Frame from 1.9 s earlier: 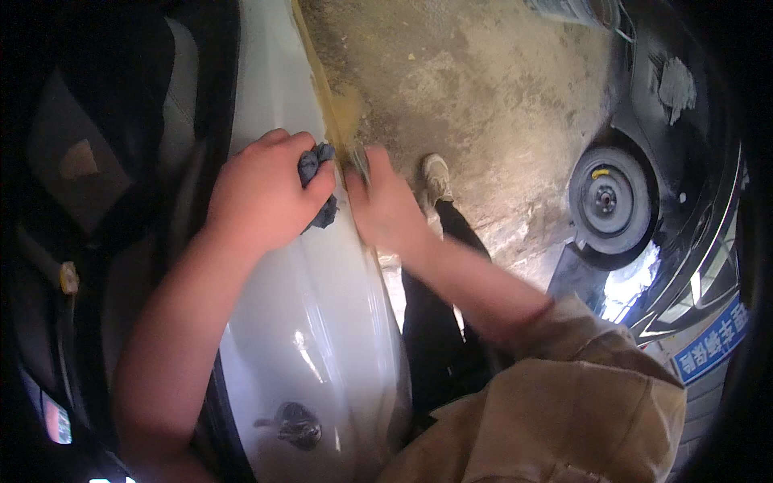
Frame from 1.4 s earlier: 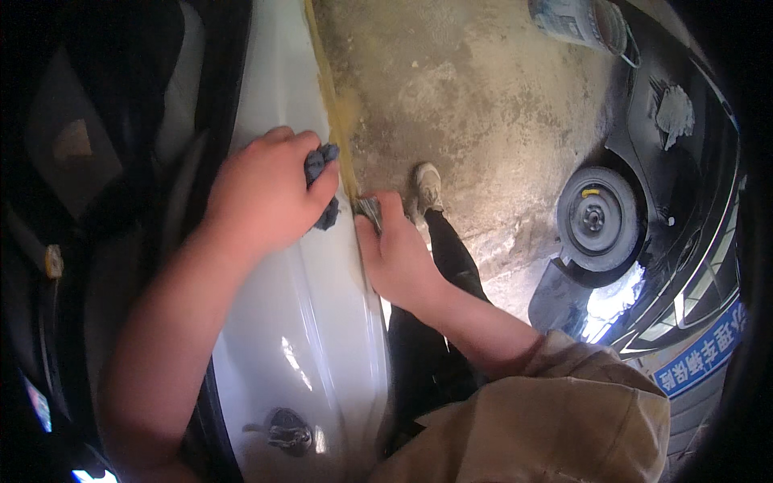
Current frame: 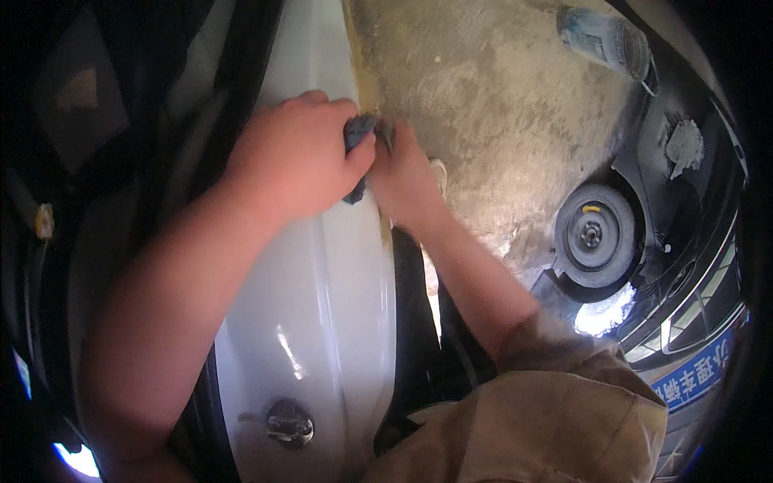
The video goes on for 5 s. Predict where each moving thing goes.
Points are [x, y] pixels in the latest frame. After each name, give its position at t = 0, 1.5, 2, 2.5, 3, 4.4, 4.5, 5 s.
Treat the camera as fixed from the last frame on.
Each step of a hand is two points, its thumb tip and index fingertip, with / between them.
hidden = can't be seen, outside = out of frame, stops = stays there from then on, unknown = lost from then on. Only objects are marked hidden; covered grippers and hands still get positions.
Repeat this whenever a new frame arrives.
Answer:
dark blue-gray rag: [358, 151] [354, 146] [352, 143] [355, 141] [347, 143] [329, 161] stops
sandpaper-wrapped sanding block: [384, 138] [400, 216] [393, 179] [378, 105] [370, 90] [356, 73] [368, 124] [368, 118]
left hand: [355, 137]/[334, 121] [355, 132]/[331, 121] [350, 130]/[329, 118] [355, 133]/[335, 112] [350, 127]/[325, 116] [336, 147]/[315, 140] stops
right hand: [374, 140]/[384, 119] [379, 192]/[394, 178] [375, 167]/[390, 156] [370, 138]/[385, 123] [369, 114]/[381, 108] [352, 80]/[364, 75] [358, 101]/[367, 92] [361, 101]/[369, 94]

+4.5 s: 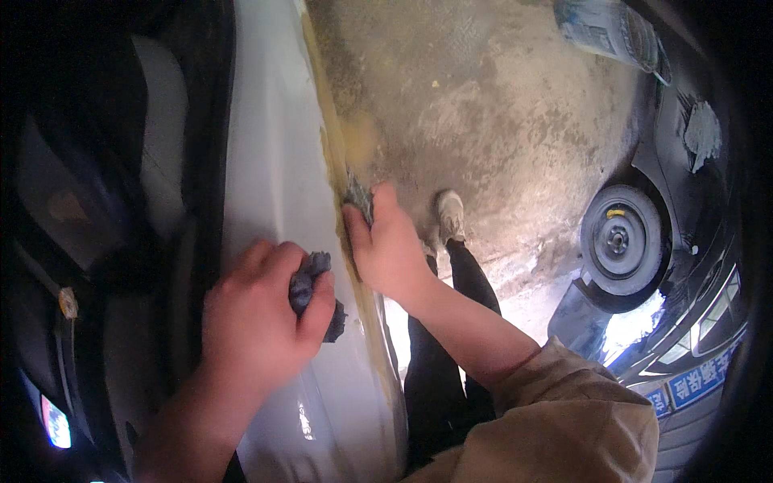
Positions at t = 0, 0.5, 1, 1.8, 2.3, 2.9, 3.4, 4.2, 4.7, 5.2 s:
dark blue-gray rag: [315, 293] [319, 290] [320, 286] [315, 283] [316, 277] [320, 275] [321, 272] [317, 282] [322, 274] [323, 268]
sandpaper-wrapped sanding block: [360, 204] [359, 198] [344, 136] [356, 181] [341, 133] [391, 318] [387, 293] [377, 257] [358, 159] [341, 105]
left hand: [321, 279]/[296, 272] [322, 278]/[299, 271] [322, 270]/[300, 266] [319, 269]/[297, 260] [319, 263]/[297, 255] [321, 261]/[298, 251] [323, 257]/[299, 248] [314, 266]/[295, 261] [316, 267]/[297, 262] [317, 255]/[297, 251]
right hand: [343, 182]/[353, 164] [347, 181]/[356, 167] [340, 156]/[351, 145] [345, 190]/[359, 173] [343, 180]/[361, 157] [363, 278]/[377, 254] [366, 274]/[384, 259] [354, 213]/[363, 188] [341, 155]/[354, 143] [336, 116]/[351, 109]

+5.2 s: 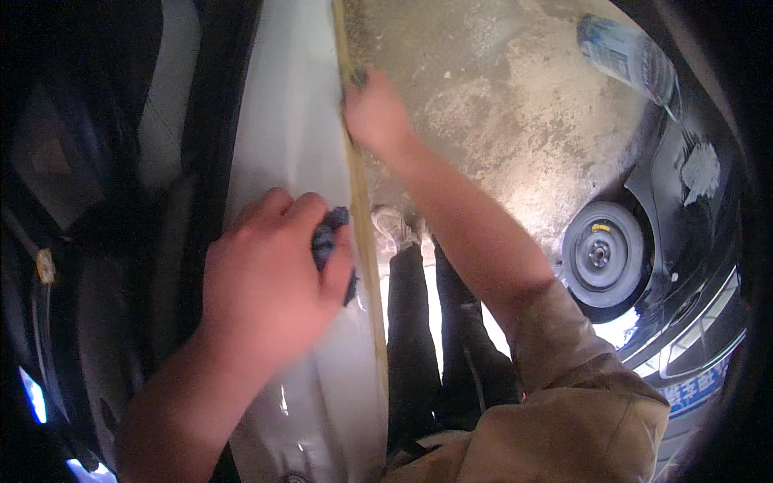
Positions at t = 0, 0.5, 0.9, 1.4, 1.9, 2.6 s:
dark blue-gray rag: [333, 248] [296, 222] [282, 176] [219, 245] [580, 234] [612, 68]
sandpaper-wrapped sanding block: [359, 81] [487, 214] [517, 266] [543, 302] [601, 254] [641, 264]
left hand: [329, 233]/[306, 226] [306, 190]/[283, 176] [290, 164]/[269, 134] [240, 202]/[218, 191] [611, 194]/[585, 195] [622, 54]/[608, 54]
right hand: [353, 91]/[367, 86] [487, 118]/[458, 162] [543, 238]/[512, 248] [556, 296]/[537, 299] [615, 246]/[604, 238] [646, 252]/[640, 244]

